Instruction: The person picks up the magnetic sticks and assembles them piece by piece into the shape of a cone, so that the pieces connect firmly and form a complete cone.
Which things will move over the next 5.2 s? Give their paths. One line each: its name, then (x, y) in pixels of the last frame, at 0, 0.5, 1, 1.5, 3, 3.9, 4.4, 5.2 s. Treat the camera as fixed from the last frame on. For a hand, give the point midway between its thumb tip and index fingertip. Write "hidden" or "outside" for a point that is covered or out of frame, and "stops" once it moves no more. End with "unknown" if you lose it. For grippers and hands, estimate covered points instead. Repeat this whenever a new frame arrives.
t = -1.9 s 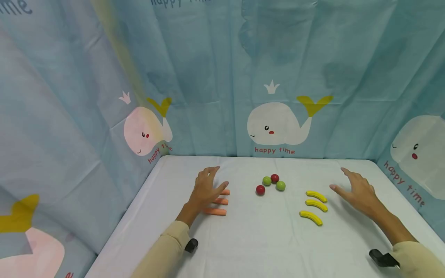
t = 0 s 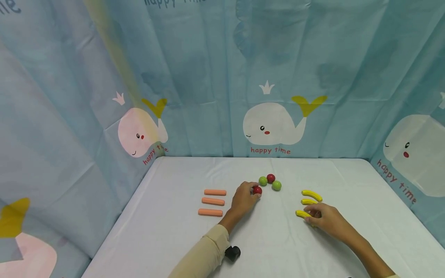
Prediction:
red magnetic ball: (257, 191) (256, 193) (256, 198) (262, 207) (267, 212) (273, 214) (274, 216) (271, 220)
curved yellow magnetic stick: (306, 215) (306, 216) (300, 212) (288, 211) (280, 220) (272, 230) (268, 225) hidden
left hand: (256, 191) (254, 193) (253, 199) (260, 209) (265, 214) (269, 217) (265, 222) (268, 222)
right hand: (302, 219) (303, 220) (297, 216) (284, 214) (276, 221) (271, 216) (271, 219) (270, 225)

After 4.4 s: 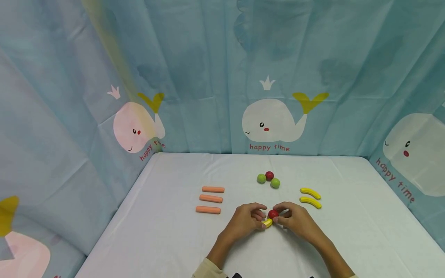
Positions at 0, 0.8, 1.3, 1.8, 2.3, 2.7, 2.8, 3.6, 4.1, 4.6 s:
curved yellow magnetic stick: (311, 201) (311, 201) (311, 201) (311, 201) (311, 201) (307, 200) (307, 201) (304, 204) (293, 206) (284, 210)
right hand: (270, 218) (269, 223) (278, 213) (297, 197) (306, 198) (308, 201) (307, 202) (302, 203) (291, 204) (281, 207)

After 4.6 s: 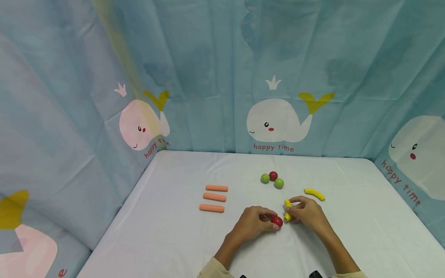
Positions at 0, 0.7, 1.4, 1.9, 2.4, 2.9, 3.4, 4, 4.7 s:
red magnetic ball: (277, 222) (277, 222) (277, 222) (281, 222) (285, 221) (287, 225) stops
curved yellow magnetic stick: hidden hidden (264, 226) (269, 231) (283, 236) (292, 239) stops
curved yellow magnetic stick: (289, 210) (286, 212) (286, 212) (282, 207) (278, 206) (279, 209) stops
left hand: (275, 224) (275, 225) (262, 225) (261, 233) (275, 243) (286, 248) (287, 248) (276, 219) (258, 182)
right hand: (285, 207) (281, 208) (281, 210) (280, 211) stops

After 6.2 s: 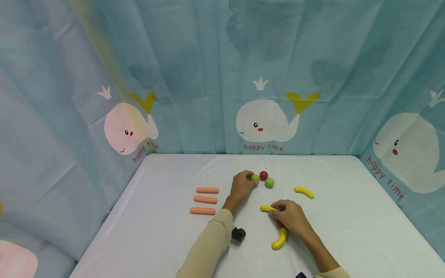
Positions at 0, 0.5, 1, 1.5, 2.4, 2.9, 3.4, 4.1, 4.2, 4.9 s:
green magnetic ball: (255, 178) (252, 181) (249, 188) (252, 199) (253, 206) stops
left hand: (252, 179) (249, 181) (247, 188) (250, 201) (251, 207) (252, 207) (253, 208) (258, 215) (262, 221) (270, 248)
right hand: (267, 212) (267, 213) (268, 213) (268, 213) (268, 213) (267, 213) (266, 212) (263, 210) (260, 209) (252, 208)

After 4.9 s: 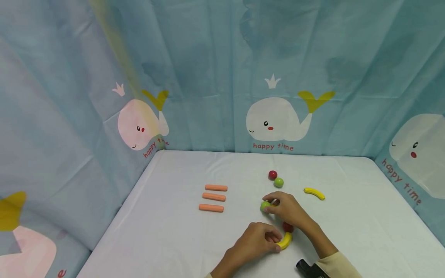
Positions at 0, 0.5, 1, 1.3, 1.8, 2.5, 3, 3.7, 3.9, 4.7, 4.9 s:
red magnetic ball: (288, 227) (286, 231) (281, 233) (277, 233) (266, 227) (260, 222) (260, 223) hidden hidden (257, 221) (257, 221)
curved yellow magnetic stick: (285, 242) (272, 238) (267, 234) (263, 229) (257, 216) (255, 210) stops
curved yellow magnetic stick: (284, 215) (289, 220) (291, 224) (290, 227) (283, 231) (275, 232) (275, 232) hidden hidden hidden hidden
green magnetic ball: (265, 206) (277, 204) (285, 207) (288, 210) (290, 218) (288, 223) (288, 224) (288, 224) (288, 224) stops
left hand: (278, 248) (264, 239) (260, 228) (257, 221) (254, 209) (254, 202) (267, 206) (287, 224) (288, 226) stops
right hand: (260, 207) (272, 206) (280, 208) (284, 211) (288, 219) (285, 226) (288, 221) (302, 201) (306, 198) (314, 193) (314, 193)

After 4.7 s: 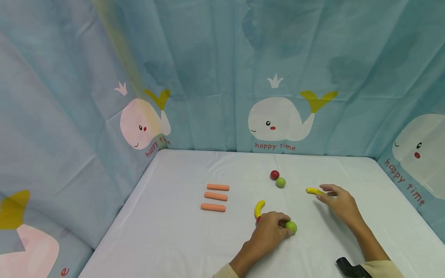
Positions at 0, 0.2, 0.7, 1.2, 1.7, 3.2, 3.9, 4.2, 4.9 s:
curved yellow magnetic stick: (317, 192) (317, 192) (315, 193) (315, 199) (315, 204) (297, 207) stops
left hand: (289, 229) (289, 229) (290, 228) (289, 226) (289, 225) (289, 225) (287, 224) (268, 207) (258, 209)
right hand: (316, 193) (316, 193) (314, 196) (314, 201) (313, 207) (295, 207) (293, 209) (293, 211) (291, 212)

